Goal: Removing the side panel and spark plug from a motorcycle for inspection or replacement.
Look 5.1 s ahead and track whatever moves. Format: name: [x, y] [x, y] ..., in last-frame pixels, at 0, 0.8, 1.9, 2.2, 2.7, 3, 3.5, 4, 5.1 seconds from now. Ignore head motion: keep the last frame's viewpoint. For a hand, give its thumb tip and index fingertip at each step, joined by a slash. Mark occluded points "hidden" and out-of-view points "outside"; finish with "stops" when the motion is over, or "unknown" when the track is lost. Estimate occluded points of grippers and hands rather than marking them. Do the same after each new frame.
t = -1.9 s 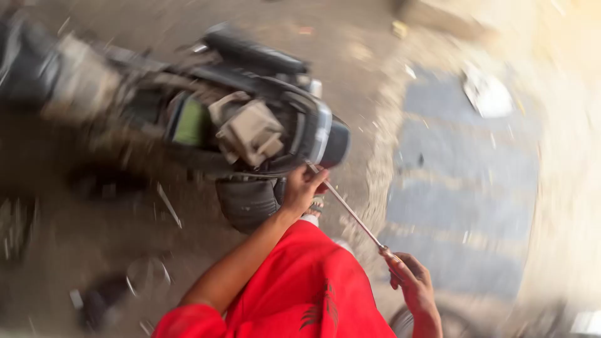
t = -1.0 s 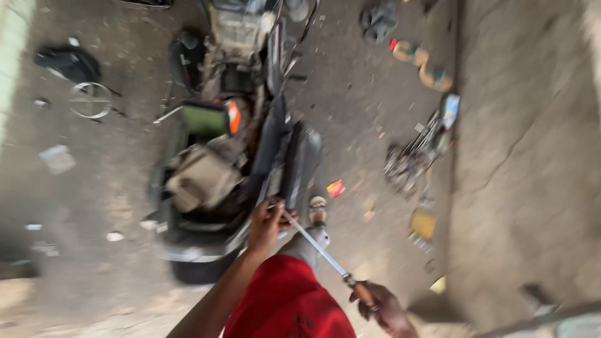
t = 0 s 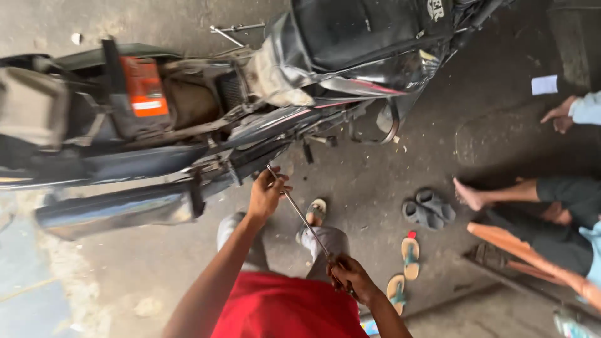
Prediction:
long screwdriver with orange handle: [308, 226] [311, 155] [306, 164] [285, 164] stops
steel extension shaft with socket: [240, 28] [240, 28] [240, 28] [240, 28] [240, 28] [240, 28] [240, 28] hidden [251, 73]
left hand: [280, 178]/[279, 169] [301, 142]/[293, 133] [282, 133]/[262, 114] [276, 131]/[256, 109] [219, 307]/[198, 301] unknown
right hand: [337, 261]/[331, 262] [325, 191]/[320, 187] [298, 181]/[299, 181] [297, 192]/[301, 186] [292, 227]/[291, 225] [203, 252]/[209, 247] outside outside [238, 60]/[245, 70]

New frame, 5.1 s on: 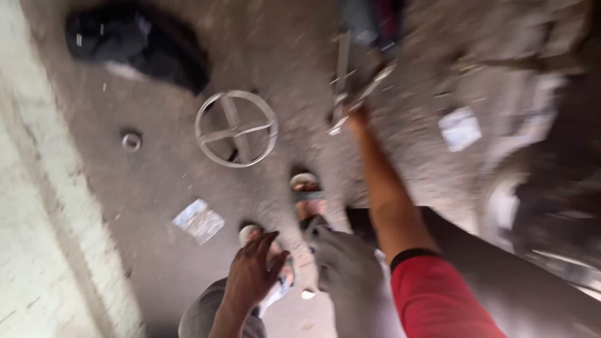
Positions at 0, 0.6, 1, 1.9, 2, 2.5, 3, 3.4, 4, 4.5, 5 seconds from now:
steel sliding T-handle bar: [342, 75] [355, 107] [423, 263] outside outside outside outside hidden outside outside outside
steel extension shaft with socket: [367, 92] [367, 110] [517, 291] hidden hidden hidden outside hidden outside outside outside
left hand: [283, 255]/[272, 236] [296, 244]/[281, 228] outside/[398, 327] outside outside outside outside unknown
right hand: [339, 107]/[356, 100] [339, 126]/[353, 120] [416, 309]/[432, 300] unknown

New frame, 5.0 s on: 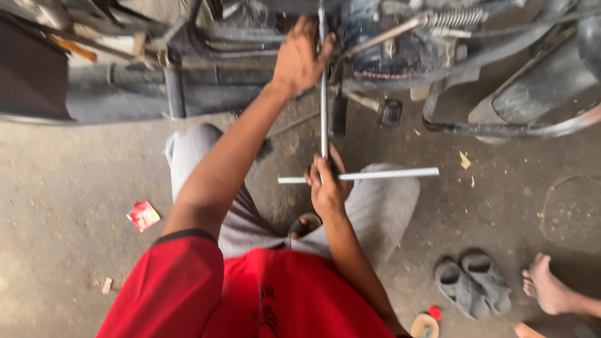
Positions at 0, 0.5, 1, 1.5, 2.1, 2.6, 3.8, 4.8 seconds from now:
steel sliding T-handle bar: [359, 176] [350, 174] [306, 178] [336, 166] [359, 187] [317, 176] [297, 173] [297, 173]
steel extension shaft with socket: [324, 99] [318, 96] [321, 89] [317, 87] [319, 102] [319, 97] [312, 99] [320, 86]
left hand: [331, 35]/[316, 27] [339, 82]/[310, 46] [289, 159]/[305, 172] [312, 177]/[329, 169] [303, 154]/[336, 179] [278, 162]/[283, 167] [321, 90]/[316, 113] [326, 77]/[330, 92]
right hand: [321, 160]/[324, 140] [326, 152]/[318, 133] [314, 166]/[336, 130] [326, 162]/[317, 135] [356, 206]/[342, 197] [329, 157]/[317, 134] [281, 159]/[284, 151] [329, 139]/[317, 142]

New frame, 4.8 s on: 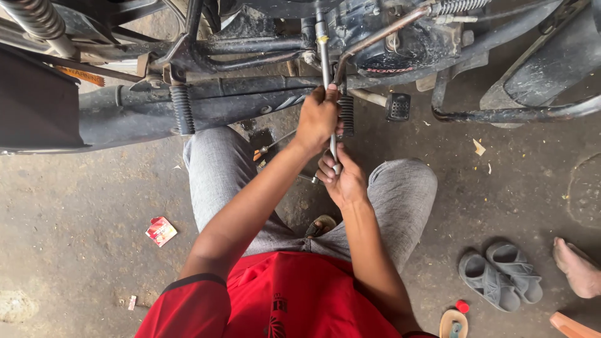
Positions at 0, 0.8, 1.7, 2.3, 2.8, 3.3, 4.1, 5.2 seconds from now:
steel extension shaft with socket: [329, 94] [333, 102] [332, 103] [333, 105] [331, 103] [322, 104] [326, 138] [312, 207]
left hand: [334, 85]/[339, 99] [338, 102]/[338, 91] [338, 98]/[335, 88] [337, 92]/[337, 68] [329, 74]/[332, 53] [328, 50]/[327, 49] [323, 55]/[334, 63] [320, 161]/[314, 160]
right hand: [342, 145]/[330, 149] [336, 139]/[326, 140] [336, 136]/[331, 133] [336, 144]/[322, 141] [325, 143]/[324, 136] [318, 129]/[320, 127] [306, 171]/[312, 167] [297, 226]/[300, 227]

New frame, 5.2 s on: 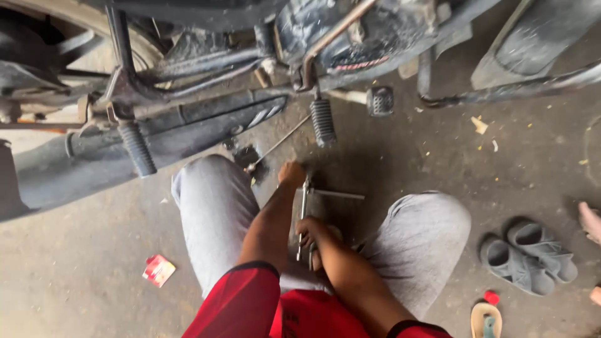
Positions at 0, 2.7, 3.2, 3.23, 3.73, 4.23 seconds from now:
steel extension shaft with socket: [303, 218] [274, 206] stops
black side panel with pink stripe: [207, 11] outside outside outside [176, 14] [120, 10]
right hand: [293, 238]/[297, 238] outside outside outside outside outside

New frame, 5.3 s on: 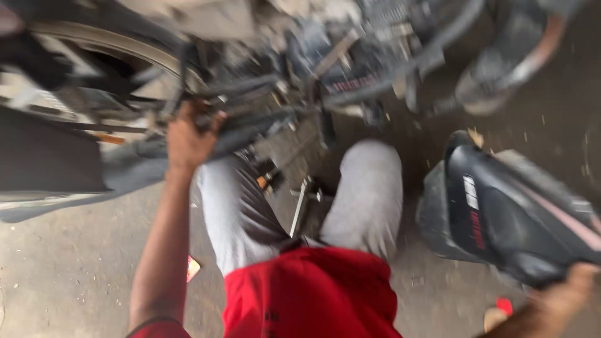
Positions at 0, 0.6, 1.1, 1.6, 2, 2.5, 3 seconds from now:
steel extension shaft with socket: [299, 207] [299, 207] [286, 235] [327, 184] [335, 181] stops
black side panel with pink stripe: [512, 214] [414, 280] [391, 258] stops
left hand: [226, 117]/[207, 107] [214, 139]/[202, 117] [183, 147]/[191, 121] [187, 151]/[192, 133] [184, 150]/[194, 127] [185, 148]/[194, 126] [191, 145]/[194, 124]
right hand: [573, 272]/[568, 257] [442, 300]/[442, 314] [328, 176]/[327, 174] [344, 196]/[344, 190] [326, 186]/[326, 181] [309, 190]/[309, 189] [299, 168]/[293, 159]

